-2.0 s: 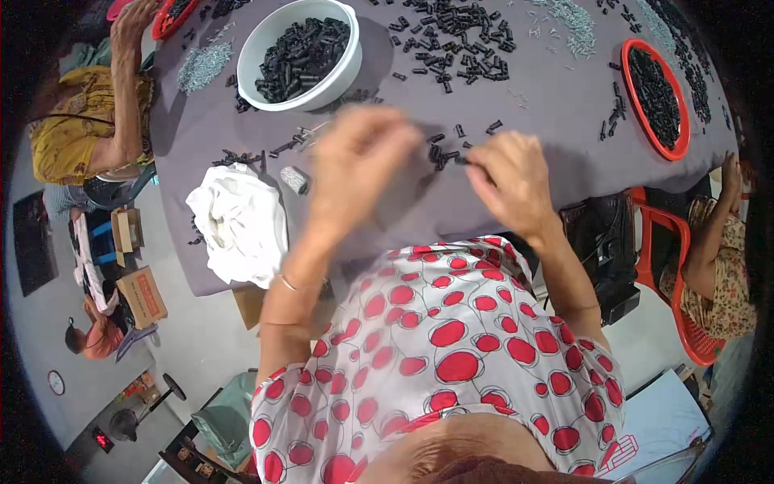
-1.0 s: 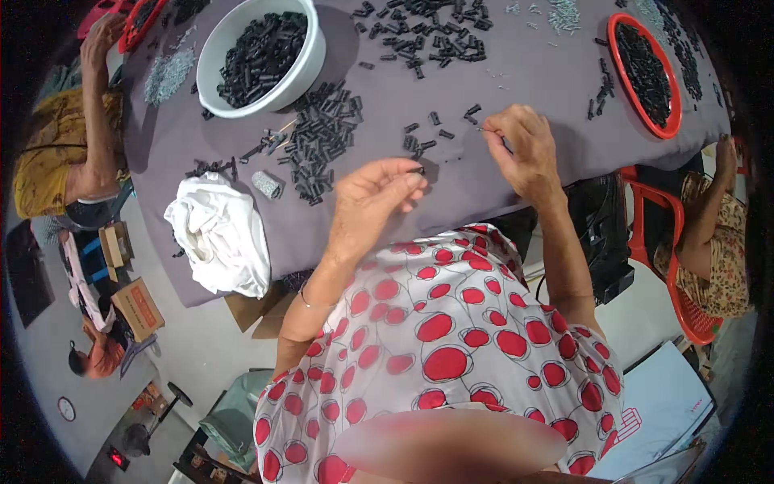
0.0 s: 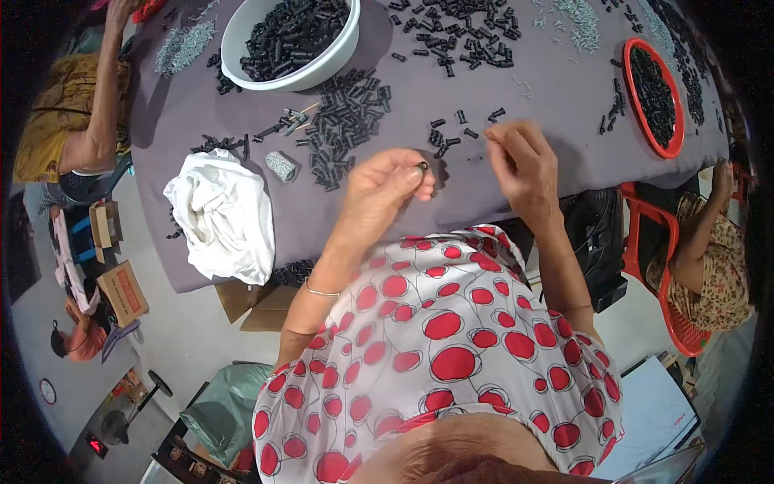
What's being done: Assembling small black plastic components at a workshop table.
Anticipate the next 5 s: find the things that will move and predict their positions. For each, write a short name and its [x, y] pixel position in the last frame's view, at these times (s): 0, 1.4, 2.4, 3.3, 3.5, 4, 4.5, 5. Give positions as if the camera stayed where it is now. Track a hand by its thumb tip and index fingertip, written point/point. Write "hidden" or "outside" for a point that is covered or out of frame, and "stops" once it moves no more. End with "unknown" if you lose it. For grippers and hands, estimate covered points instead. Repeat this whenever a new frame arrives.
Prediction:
black plastic tube: [422, 167] [446, 164] [445, 163] [444, 151] [449, 153] [451, 158] stops
thin black plastic insert: [470, 133] [451, 160] [451, 160] [447, 148] [452, 150] hidden hidden hidden
left hand: [413, 171]/[423, 160] [433, 173]/[439, 160] [436, 170]/[438, 158] [428, 155]/[438, 151] [430, 155]/[446, 153] [441, 158]/[453, 158] [440, 159]/[447, 161] [426, 152]/[441, 157]
right hand: [489, 150]/[488, 136] [457, 162]/[461, 150] [458, 163]/[462, 154] [442, 171]/[452, 141] [447, 167]/[458, 139] [444, 171]/[455, 144] [439, 180]/[450, 153] [443, 170]/[456, 164]

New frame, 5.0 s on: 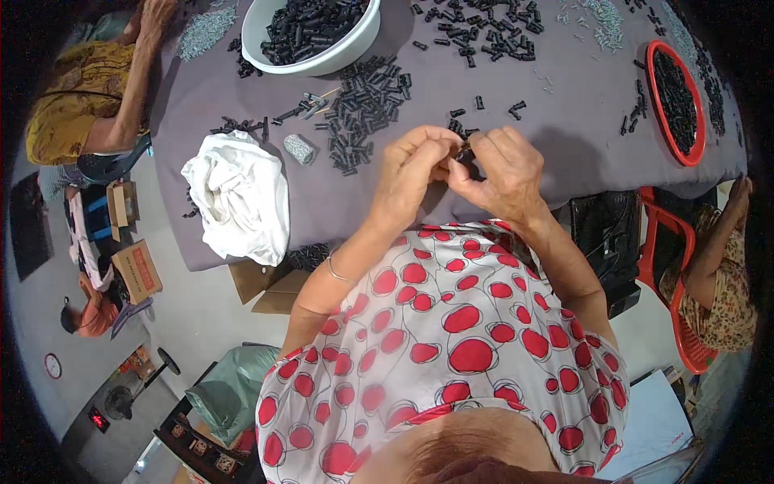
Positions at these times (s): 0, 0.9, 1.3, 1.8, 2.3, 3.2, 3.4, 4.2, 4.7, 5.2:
black plastic tube: [464, 152] [466, 155] [463, 160] [461, 165] [457, 155] [468, 154] [466, 154] [468, 153] [475, 177] [477, 179]
handful of black plastic tubes: hidden hidden hidden [486, 49] [486, 49] [475, 15] [475, 33] [476, 67] [470, 95] [470, 103]
left hand: [444, 142]/[460, 147] [456, 152]/[464, 164] [445, 144]/[461, 161] [451, 158]/[458, 168] [448, 151]/[454, 161] [461, 153]/[465, 161] [459, 153]/[463, 161] [461, 152]/[461, 153] [464, 185]/[464, 171] [471, 189]/[467, 177]
right hand: [461, 161]/[474, 156] [462, 165]/[478, 165] [459, 164]/[477, 167] [456, 172]/[467, 158] [540, 81]/[542, 62] [453, 59]/[453, 17] [452, 73]/[451, 29] [456, 106]/[448, 67] [466, 151]/[445, 114] [481, 129]/[474, 104]

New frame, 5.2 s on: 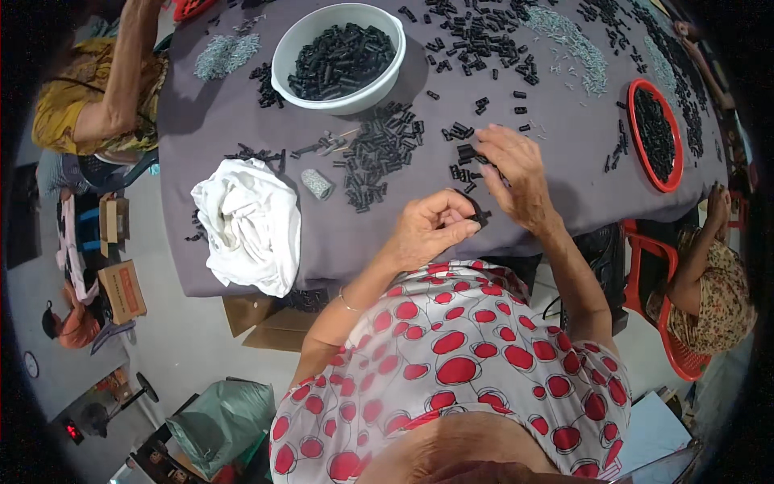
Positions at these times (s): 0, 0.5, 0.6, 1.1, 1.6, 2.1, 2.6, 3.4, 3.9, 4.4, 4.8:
black plastic tube: [479, 219] [476, 223] [476, 222] [460, 196] hidden hidden hidden hidden hidden hidden hidden
black plastic tube: [521, 110] [521, 110] [521, 110] [521, 110] [521, 110] [521, 110] [521, 108] [476, 183] [477, 191] [481, 198] [471, 186]
left hand: [473, 229]/[470, 218] [469, 233]/[468, 221] [469, 232]/[468, 220] [448, 201]/[447, 192] [338, 57]/[325, 51] [402, 108]/[399, 102] [461, 202]/[461, 192] [457, 185]/[459, 176] [449, 186]/[465, 186] [455, 192]/[474, 199] [454, 188]/[466, 187]
right hand: [482, 174]/[477, 151] [464, 189]/[460, 167] [462, 183]/[458, 160] [472, 168]/[466, 147] [522, 153]/[520, 139] [545, 141]/[548, 127] [523, 117]/[522, 109] [478, 192]/[482, 181] [477, 200]/[484, 183] [478, 208]/[485, 194] [474, 203]/[480, 188]

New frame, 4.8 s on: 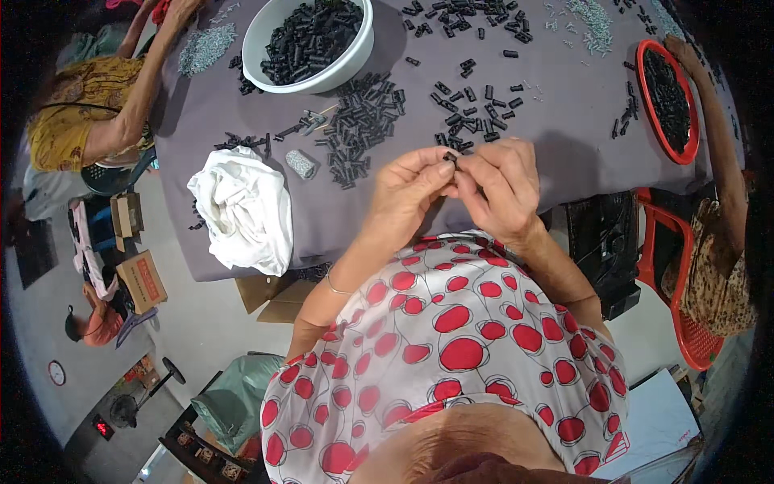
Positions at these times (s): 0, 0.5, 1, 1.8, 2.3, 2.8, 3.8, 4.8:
black plastic tube: [450, 159] [449, 198] [453, 175] [457, 173] [459, 182] [449, 178] [452, 185] [446, 178]
thin black plastic insert: [509, 164] [509, 164] [509, 164] hidden hidden [508, 162] [458, 182] [449, 175]
left hand: [439, 159]/[453, 157] [439, 204]/[457, 196] [442, 180]/[450, 175] [446, 184]/[452, 171] [451, 189]/[457, 177] [441, 184]/[445, 174] [449, 192]/[454, 180] [442, 183]/[448, 177]
right hand: [462, 174]/[464, 159] [461, 205]/[452, 191] [544, 113]/[546, 106] [477, 180]/[473, 168] [501, 164]/[498, 149] [516, 170]/[516, 155] [474, 183]/[476, 174] [460, 181]/[460, 169]

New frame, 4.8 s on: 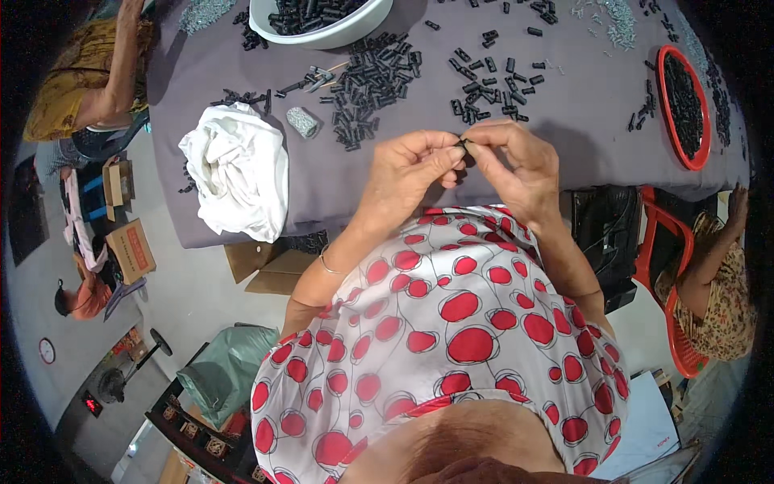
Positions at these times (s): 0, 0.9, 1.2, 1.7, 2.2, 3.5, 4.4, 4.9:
black plastic tube: [461, 145] [477, 143] [467, 133] [465, 145] [467, 143] [464, 154] [453, 142] outside
left hand: [456, 150]/[461, 145] [463, 142]/[476, 140] [458, 135]/[465, 136] [457, 144]/[458, 145] [453, 138]/[459, 143] [455, 148]/[459, 161] [442, 148]/[445, 142] outside
right hand: [474, 150]/[477, 137] [468, 152]/[478, 126] [461, 153]/[472, 121] [455, 167]/[472, 145] [461, 152]/[474, 139] [462, 163]/[472, 155] [548, 72]/[546, 66] [540, 68]/[541, 62]

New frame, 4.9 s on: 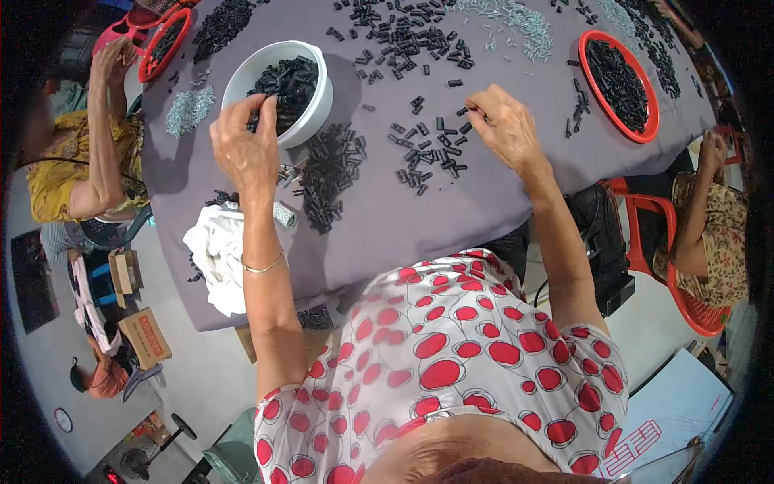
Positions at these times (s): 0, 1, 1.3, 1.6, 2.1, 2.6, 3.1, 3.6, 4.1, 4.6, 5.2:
black plastic tube: [416, 110] [416, 110] [416, 110] [418, 110] [419, 181] [423, 206] [423, 206] [421, 200] [419, 208] [417, 203] [414, 200]
left hand: [272, 101]/[261, 99] [402, 184]/[397, 167] [415, 199]/[410, 187] [418, 208]/[415, 196] [413, 195]/[413, 182] [412, 210]/[423, 204] [416, 215]/[423, 209] [416, 207]/[423, 202] [420, 211]/[425, 206] [411, 207]/[419, 201] [408, 208]/[416, 201]
right hand: [472, 112]/[472, 106] [447, 125]/[441, 114] [438, 119]/[430, 109] [429, 115]/[424, 105] [437, 186]/[426, 166] [435, 209]/[430, 200] [501, 114]/[500, 107] [479, 132]/[481, 131] [443, 211]/[437, 200] [456, 188]/[450, 176] [473, 108]/[470, 100]

